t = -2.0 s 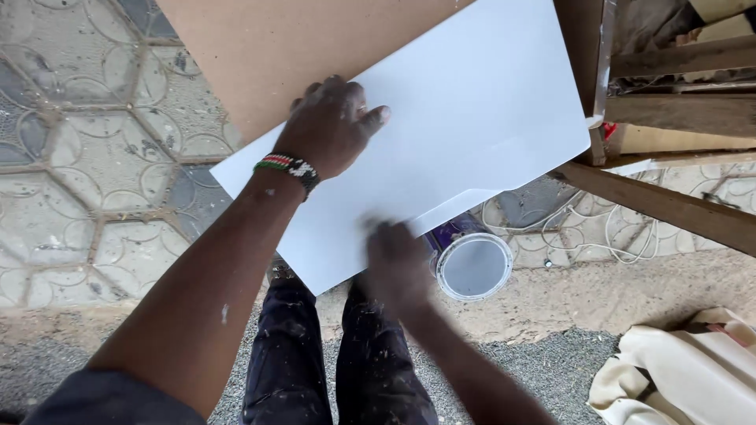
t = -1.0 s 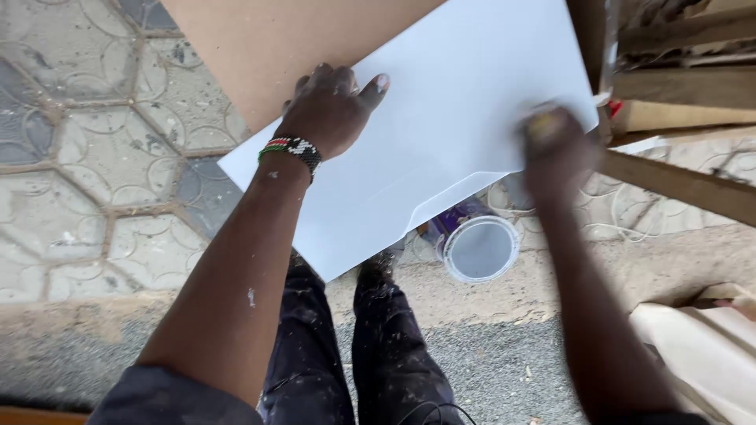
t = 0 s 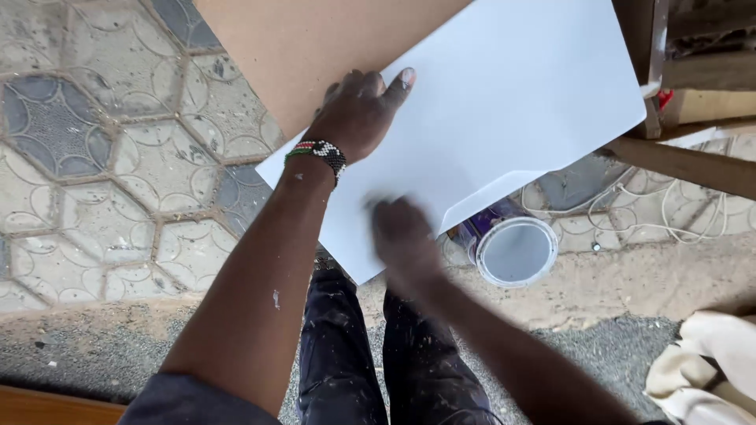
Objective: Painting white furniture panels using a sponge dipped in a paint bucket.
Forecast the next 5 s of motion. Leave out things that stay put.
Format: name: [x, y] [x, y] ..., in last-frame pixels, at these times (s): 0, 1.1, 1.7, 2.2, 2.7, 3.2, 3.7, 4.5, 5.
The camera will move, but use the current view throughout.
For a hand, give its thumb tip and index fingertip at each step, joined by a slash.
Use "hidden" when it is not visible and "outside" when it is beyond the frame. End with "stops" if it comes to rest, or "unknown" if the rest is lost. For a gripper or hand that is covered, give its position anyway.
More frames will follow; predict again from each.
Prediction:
paint-soaked yellow sponge: [380, 203] [506, 291] [509, 238] [505, 258] [506, 272] [502, 265] [586, 263] [355, 208] [336, 235]
left hand: [405, 73]/[384, 109] [441, 255]/[433, 262] [482, 292]/[477, 273] [482, 284]/[474, 262] [476, 279]/[472, 259] [475, 280]/[470, 260] [489, 298]/[491, 302] [375, 111]/[354, 88] [375, 115]/[351, 87]
right hand: [397, 219]/[383, 206] [503, 286]/[509, 285] [504, 242]/[503, 244] [518, 253]/[512, 251] [507, 259]/[501, 258] [511, 258]/[506, 258] [599, 271]/[572, 239] [372, 214]/[368, 209] [352, 252]/[351, 231]

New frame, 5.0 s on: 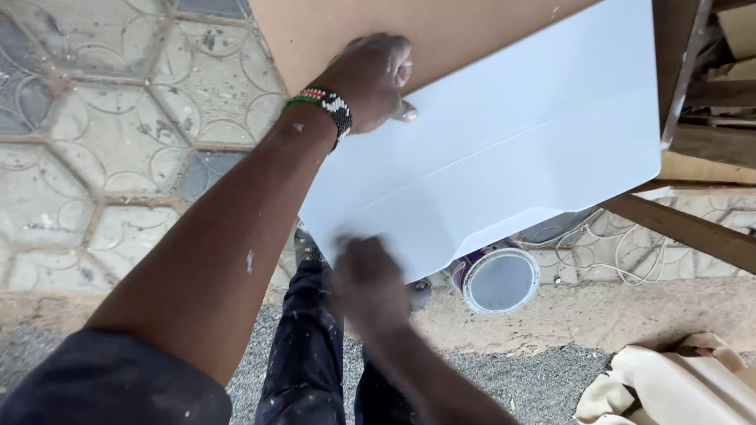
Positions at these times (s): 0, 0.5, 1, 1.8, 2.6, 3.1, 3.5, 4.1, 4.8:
paint-soaked yellow sponge: [345, 241] [580, 143] [664, 97] [297, 229] [511, 117] [662, 38] [406, 137] [256, 188] outside
left hand: [412, 118]/[396, 83] [408, 99]/[386, 86] [400, 94]/[386, 83] [388, 94]/[382, 87] [396, 64]/[401, 93] [401, 41]/[408, 89] [407, 12]/[416, 86] outside/[397, 56] outside/[396, 68]
right hand: [360, 261]/[363, 238] [559, 148]/[570, 140] [628, 100]/[657, 100] [322, 249]/[316, 238] unknown

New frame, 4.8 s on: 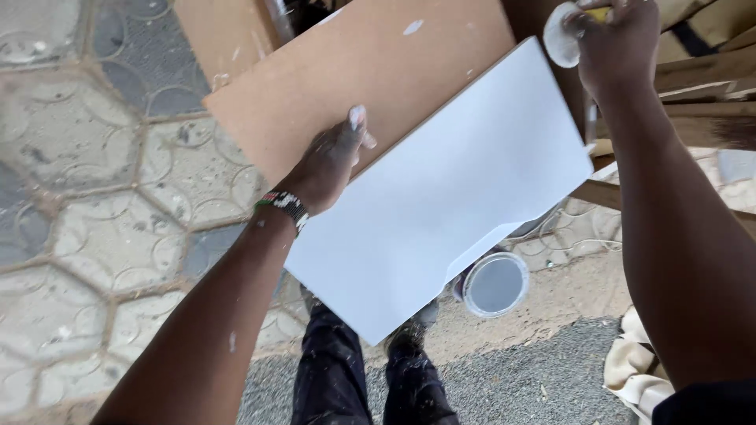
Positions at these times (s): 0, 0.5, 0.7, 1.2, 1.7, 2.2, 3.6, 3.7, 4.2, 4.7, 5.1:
paint-soaked yellow sponge: [572, 32] [255, 270] [363, 268] [478, 297] [425, 158] [230, 303] [486, 261] [480, 273] [486, 293] [518, 297] [558, 247]
left hand: [349, 111]/[370, 148] [147, 162]/[218, 140] [194, 301]/[211, 265] [285, 325]/[302, 306] [274, 296]/[309, 271] [312, 293]/[310, 283] [477, 318]/[464, 302] [474, 314]/[462, 299] [464, 306]/[458, 293] [466, 307]/[465, 294] [495, 324]/[479, 342]
right hand: [563, 27]/[575, 21] [265, 275]/[264, 258] [343, 271]/[361, 255] [477, 294]/[484, 282] [405, 158]/[418, 152] [224, 301]/[230, 281] [481, 268]/[481, 266] [483, 273]/[483, 270] [487, 282]/[484, 280] [517, 290]/[509, 283] [574, 259]/[547, 223]

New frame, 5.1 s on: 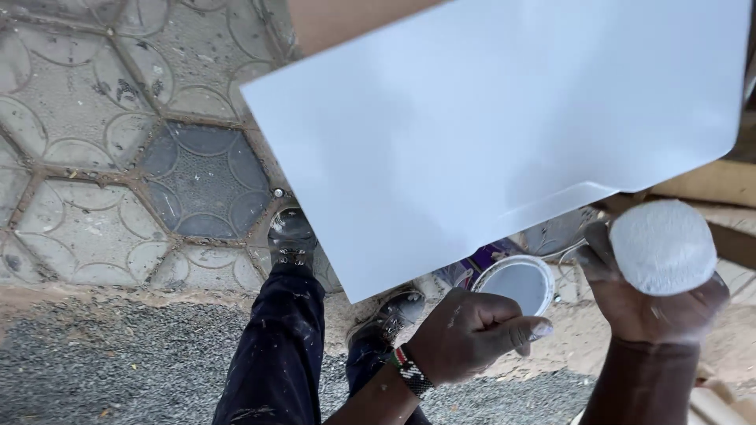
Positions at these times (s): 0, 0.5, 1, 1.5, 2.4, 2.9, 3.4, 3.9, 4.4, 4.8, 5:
paint-soaked yellow sponge: [661, 247] [464, 62] [374, 109] [244, 117] [589, 24] [565, 18] [458, 79] outside outside [410, 170] [370, 266]
left hand: [541, 329]/[502, 352] outside outside outside outside outside outside outside outside outside outside/[347, 34]
right hand: [693, 267]/[648, 212] [461, 49]/[471, 32] [386, 106]/[384, 91] [247, 137]/[257, 160] [558, 38]/[567, 29] [565, 10]/[560, 3] [451, 71]/[469, 68] outside outside [159, 198]/[168, 180] [367, 260]/[371, 241]

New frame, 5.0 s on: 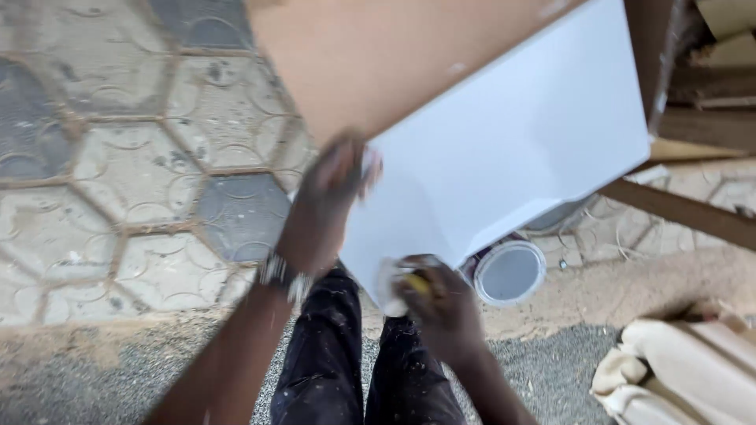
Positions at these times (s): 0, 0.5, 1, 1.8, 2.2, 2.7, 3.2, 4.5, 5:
paint-soaked yellow sponge: [402, 286] [506, 263] [497, 251] [496, 282] [515, 293] [559, 285] [560, 197] [610, 66] [544, 111]
left hand: [380, 157]/[373, 181] [477, 318]/[480, 313] [484, 307]/[475, 291] [476, 296]/[470, 280] [479, 295]/[472, 281] [498, 294]/[500, 290] [405, 258]/[422, 257] [454, 39]/[407, 66] [462, 32]/[406, 57]
right hand: [399, 283]/[400, 267] [498, 266]/[504, 264] [497, 257]/[493, 257] [502, 275]/[498, 274] [518, 287]/[514, 280] [577, 272]/[556, 258] [586, 225]/[574, 176] [587, 77]/[607, 68] [539, 125]/[534, 123]

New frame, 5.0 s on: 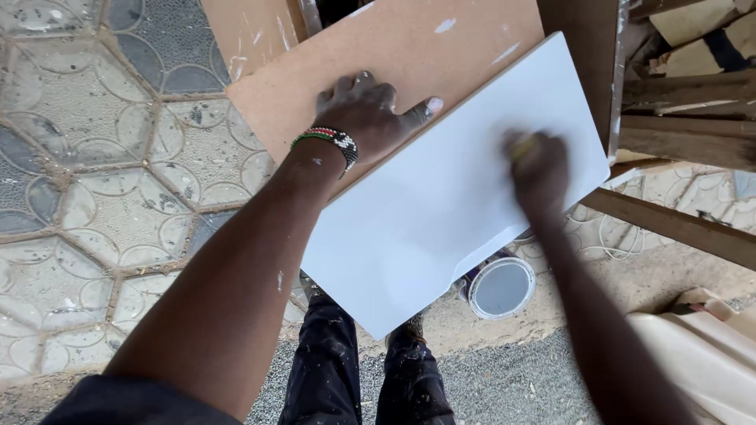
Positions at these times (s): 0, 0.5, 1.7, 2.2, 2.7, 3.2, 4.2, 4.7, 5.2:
paint-soaked yellow sponge: [519, 148] [308, 293] hidden [533, 236] [495, 290] [487, 270] [488, 301] [491, 307] [479, 306]
left hand: [436, 102]/[389, 114] [440, 95]/[392, 112] [431, 88]/[386, 119] [423, 99]/[388, 106] [484, 354]/[488, 357] [478, 331]/[469, 318] [465, 304]/[464, 296] [465, 303]/[465, 294] [459, 304]/[462, 298]
right hand: [515, 160]/[510, 158] [326, 303]/[315, 296] unknown

